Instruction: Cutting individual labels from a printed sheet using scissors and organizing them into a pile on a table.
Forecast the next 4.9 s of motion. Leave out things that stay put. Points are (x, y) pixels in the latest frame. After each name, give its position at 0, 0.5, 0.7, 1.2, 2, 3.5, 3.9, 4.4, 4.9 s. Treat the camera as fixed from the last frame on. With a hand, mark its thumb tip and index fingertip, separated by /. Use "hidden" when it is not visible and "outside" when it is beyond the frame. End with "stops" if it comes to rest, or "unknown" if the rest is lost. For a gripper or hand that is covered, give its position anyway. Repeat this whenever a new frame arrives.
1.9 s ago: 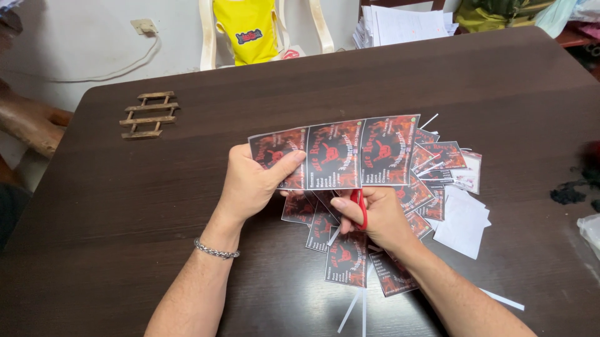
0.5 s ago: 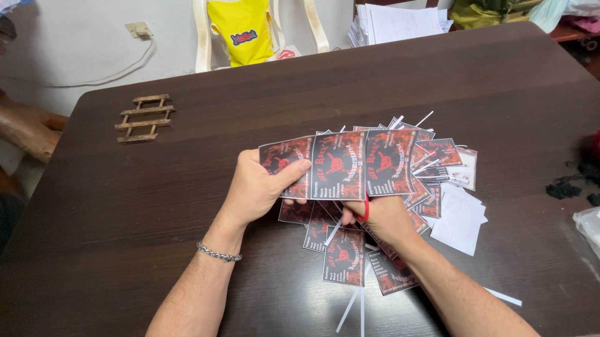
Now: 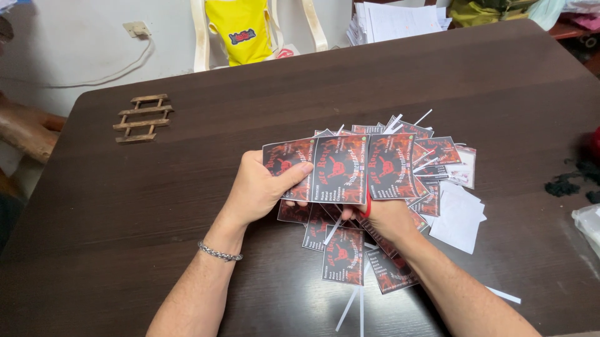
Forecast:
red-handled scissors: (367, 204) (353, 188) (335, 209) (335, 213) (335, 216) (342, 215) (342, 215) (344, 220) (349, 226)
shorter strip of printed labels: (339, 168) (291, 138) (288, 134) (323, 155) (324, 156) (335, 167) (335, 168) (334, 173) (335, 183)
left hand: (305, 165)/(300, 173) (289, 137)/(284, 144) (290, 135)/(283, 139) (315, 163)/(310, 162) (316, 163)/(312, 164) (329, 171)/(325, 173) (329, 172)/(325, 176) (333, 167)/(325, 170) (322, 170)/(315, 185)
right hand: (344, 201)/(347, 212) (327, 193)/(330, 199) (312, 227)/(314, 220) (314, 230)/(315, 225) (313, 231)/(317, 228) (316, 223)/(323, 230) (317, 222)/(325, 232) stops

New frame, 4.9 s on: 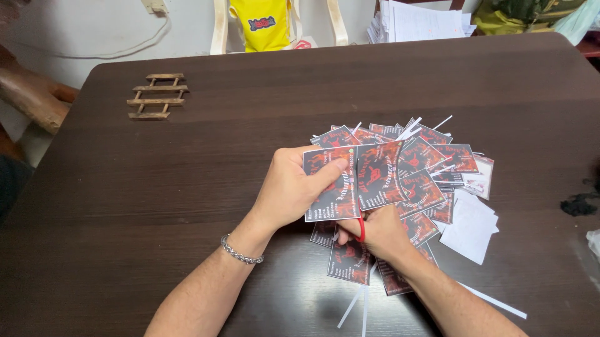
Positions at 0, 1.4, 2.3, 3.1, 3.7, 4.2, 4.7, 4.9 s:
red-handled scissors: (361, 225) (366, 194) (442, 157) (425, 157) (359, 196) (364, 196) stops
shorter strip of printed labels: (354, 180) (316, 169) (354, 181) hidden hidden hidden hidden hidden
longer strip of printed labels: hidden hidden (362, 158) (306, 130) (297, 134) (309, 138) stops
left hand: (342, 165)/(332, 180) (323, 149)/(316, 163) (330, 134)/(332, 133) (269, 148)/(274, 163) (345, 142)/(338, 147) (349, 158)/(346, 163) (349, 163)/(345, 159) (347, 166)/(341, 160)
right hand: (330, 216)/(338, 231) (341, 197)/(345, 208) (419, 146)/(415, 150) (389, 162)/(406, 150) (339, 214)/(337, 196) (341, 204)/(339, 189) stops

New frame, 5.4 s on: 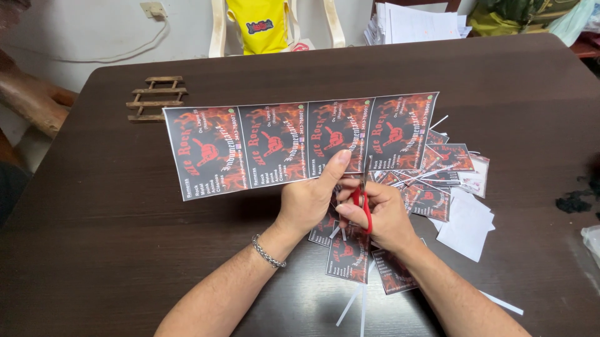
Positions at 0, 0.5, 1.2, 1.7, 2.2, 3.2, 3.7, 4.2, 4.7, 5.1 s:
red-handled scissors: (363, 197) (362, 201) (366, 202) (372, 199) (386, 194) (389, 198) (386, 198) (390, 198) (397, 191) (388, 173)
longer strip of printed labels: (305, 144) (303, 149) (308, 152) (321, 147) (333, 142) (339, 147) (339, 147) (343, 151) (316, 149) (291, 123)
left hand: (342, 166)/(335, 160) (340, 171)/(331, 163) (341, 169)/(330, 160) (329, 165)/(318, 156) (330, 160)/(334, 172) (335, 163)/(336, 182) (334, 162)/(337, 177) (339, 166)/(340, 180) (342, 169)/(343, 180) (327, 146)/(335, 158)
right hand: (337, 207)/(337, 194) (335, 207)/(336, 198) (336, 205)/(341, 205) (345, 196)/(349, 201) (355, 185)/(359, 194) (362, 185)/(365, 194) (360, 186)/(364, 196) (368, 184)/(370, 187) (363, 183)/(370, 177) (359, 177)/(364, 184)

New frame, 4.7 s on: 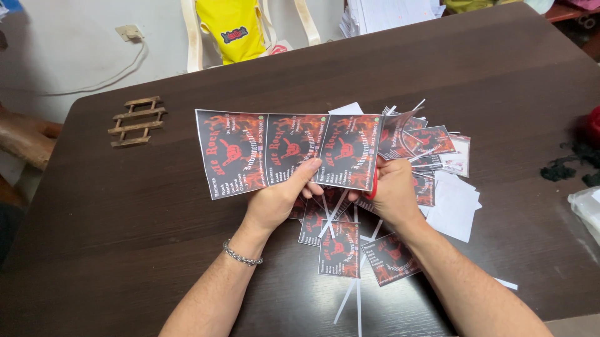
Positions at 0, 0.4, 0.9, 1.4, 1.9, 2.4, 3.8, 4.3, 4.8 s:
red-handled scissors: (375, 183) (363, 166) (337, 195) (338, 195) (343, 193) (347, 189) (351, 193) (356, 198) (356, 200)
longer strip of printed labels: (291, 152) (259, 130) (296, 139) (296, 141) (307, 132) (307, 130) (317, 144) (324, 152) (326, 153)
left hand: (317, 168)/(322, 178) (297, 148)/(309, 158) (327, 165)/(324, 173) (327, 165)/(327, 174) (287, 153)/(285, 143) (276, 138)/(267, 135) (285, 153)/(276, 137) (291, 157)/(283, 140) (294, 159)/(286, 140)
right hand: (340, 179)/(347, 172) (335, 173)/(341, 180) (314, 210)/(318, 209) (314, 208)/(319, 209) (316, 202)/(323, 208) (321, 196)/(329, 201) (323, 194)/(328, 202) (326, 193)/(328, 196) (329, 189)/(330, 192)

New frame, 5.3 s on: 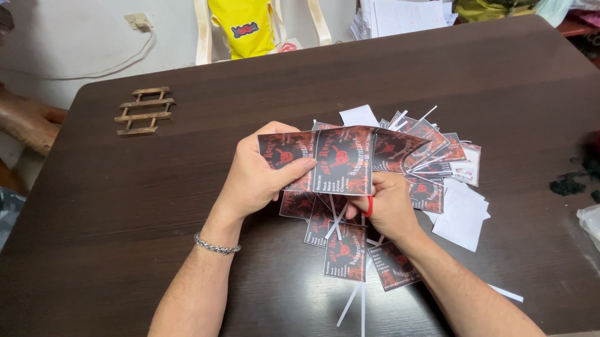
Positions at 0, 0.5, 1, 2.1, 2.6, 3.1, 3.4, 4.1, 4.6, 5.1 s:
red-handled scissors: (369, 204) (375, 203) (371, 177) (342, 204) (341, 204) (341, 205) (344, 204) (345, 206) (349, 209) (349, 216)
longer strip of printed labels: (343, 160) (321, 166) (315, 153) (331, 144) (332, 144) (335, 144) (340, 149) (342, 152) (345, 158) (344, 169)
left hand: (310, 161)/(305, 138) (313, 166)/(308, 141) (309, 160)/(303, 139) (322, 152)/(302, 123) (321, 151)/(302, 123) (323, 153)/(303, 124) (328, 158)/(313, 128) (330, 162)/(317, 130) (337, 165)/(323, 135) (331, 163)/(326, 171)
right hand: (343, 192)/(345, 192) (341, 193)/(347, 184) (344, 185)/(346, 182) (319, 218)/(323, 218) (316, 216)/(324, 221) (317, 214)/(326, 222) (318, 209)/(326, 218) (319, 207)/(325, 216) (326, 206)/(330, 214) (323, 212)/(327, 219)

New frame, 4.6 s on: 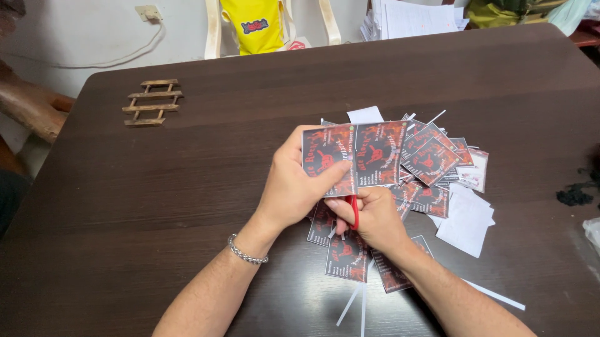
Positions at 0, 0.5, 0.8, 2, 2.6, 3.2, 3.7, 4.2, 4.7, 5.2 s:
red-handled scissors: (354, 209) (354, 216) (353, 215) (359, 213) (380, 177) (356, 176) (258, 137) (182, 188) (165, 201) (165, 201)
longer strip of printed labels: (353, 157) (352, 169) (352, 169) (333, 181) (310, 158) (315, 183) (320, 204) stops
left hand: (346, 164)/(333, 134) (339, 162)/(333, 169) (340, 163)/(335, 172) (350, 171)/(342, 182) (324, 144)/(320, 153) (362, 187)/(360, 182) (250, 146)/(254, 144) (195, 186)/(169, 165) (303, 196)/(288, 170) (301, 190)/(301, 174)
right hand: (331, 205)/(335, 214) (328, 211)/(332, 218) (331, 211)/(334, 217) (334, 209)/(335, 203) (352, 176)/(353, 186) (338, 203)/(353, 211) (343, 197)/(342, 174) (402, 271)/(394, 240) (406, 310)/(399, 281) (326, 199)/(332, 174)

